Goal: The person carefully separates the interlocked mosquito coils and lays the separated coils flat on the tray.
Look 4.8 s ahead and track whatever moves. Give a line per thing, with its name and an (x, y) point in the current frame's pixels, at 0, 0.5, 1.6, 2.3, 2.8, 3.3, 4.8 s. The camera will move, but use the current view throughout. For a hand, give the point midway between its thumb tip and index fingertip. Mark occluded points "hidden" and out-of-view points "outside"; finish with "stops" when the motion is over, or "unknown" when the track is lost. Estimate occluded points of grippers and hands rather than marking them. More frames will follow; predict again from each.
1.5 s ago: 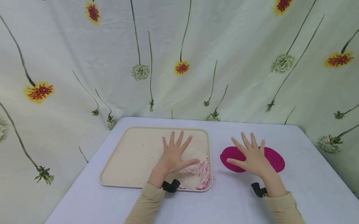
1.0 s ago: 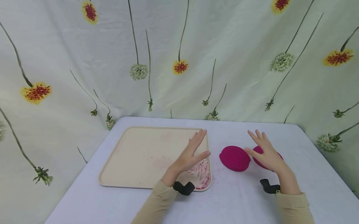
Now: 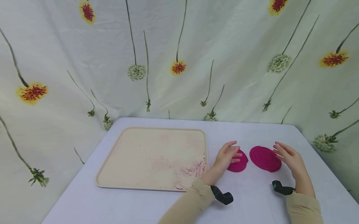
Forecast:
interlocked pair of pink mosquito coils: (265, 159) (265, 159) (265, 159) (265, 159) (266, 157) (261, 150) (203, 140)
left hand: (231, 145) (242, 155) (248, 160) (247, 160) (246, 160) (238, 153) (184, 137)
right hand: (269, 143) (271, 146) (269, 151) (270, 155) (272, 151) unknown

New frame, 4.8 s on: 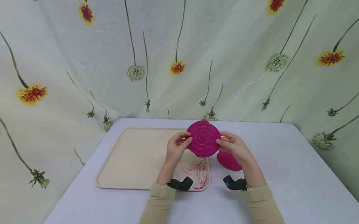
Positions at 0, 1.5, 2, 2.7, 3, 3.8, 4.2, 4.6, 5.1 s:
left hand: (184, 136) (194, 138) (196, 139) (196, 141) (196, 141) (198, 141) (198, 143) (198, 144) (195, 143)
right hand: (208, 137) (198, 138) (199, 137) (198, 140) (199, 140) (200, 140) (201, 140) (201, 141) (203, 139)

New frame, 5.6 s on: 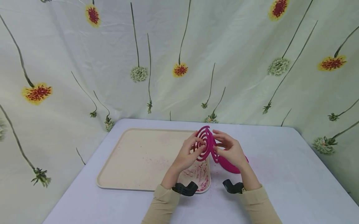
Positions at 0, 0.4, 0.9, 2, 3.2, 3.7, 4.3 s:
interlocked pair of pink mosquito coils: (207, 144) (207, 145) (207, 145) (209, 148) (205, 145) (207, 143) (207, 129)
left hand: (197, 145) (198, 145) (199, 145) (193, 141) (181, 139) (183, 139) (184, 131)
right hand: (206, 140) (206, 140) (205, 141) (210, 142) (214, 145) (215, 142) (215, 132)

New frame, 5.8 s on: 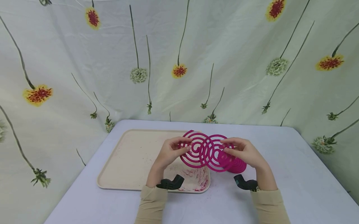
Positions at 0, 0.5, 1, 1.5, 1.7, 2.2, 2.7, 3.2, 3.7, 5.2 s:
interlocked pair of pink mosquito coils: (206, 151) (206, 141) (205, 136) (206, 148) (206, 153) (207, 141) (208, 134) (208, 143) (209, 142) (210, 148)
left hand: (183, 143) (184, 136) (183, 135) (187, 144) (188, 149) (183, 139) (182, 136) (184, 139) (185, 139) (182, 142)
right hand: (215, 146) (215, 137) (214, 133) (212, 143) (211, 149) (214, 139) (217, 134) (216, 139) (216, 139) (218, 147)

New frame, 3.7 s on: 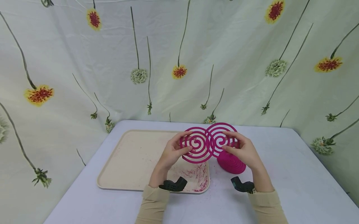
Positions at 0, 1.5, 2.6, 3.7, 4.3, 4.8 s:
interlocked pair of pink mosquito coils: (209, 142) (210, 148) (205, 133) (207, 146) (206, 134) (207, 136)
left hand: (185, 139) (182, 142) (175, 130) (183, 142) (180, 132) (181, 134)
right hand: (216, 139) (218, 147) (215, 138) (218, 144) (218, 139) (219, 139)

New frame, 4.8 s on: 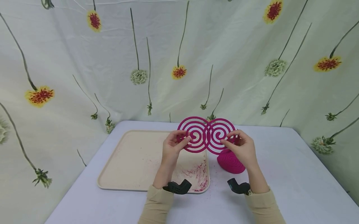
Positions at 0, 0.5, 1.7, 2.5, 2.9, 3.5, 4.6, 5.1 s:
interlocked pair of pink mosquito coils: (207, 136) (205, 153) (206, 132) (203, 141) (203, 135) stops
left hand: (181, 134) (182, 146) (179, 131) (177, 135) (177, 133) stops
right hand: (219, 138) (216, 147) (220, 134) (218, 142) (216, 136) (215, 138) (217, 135) (214, 139)

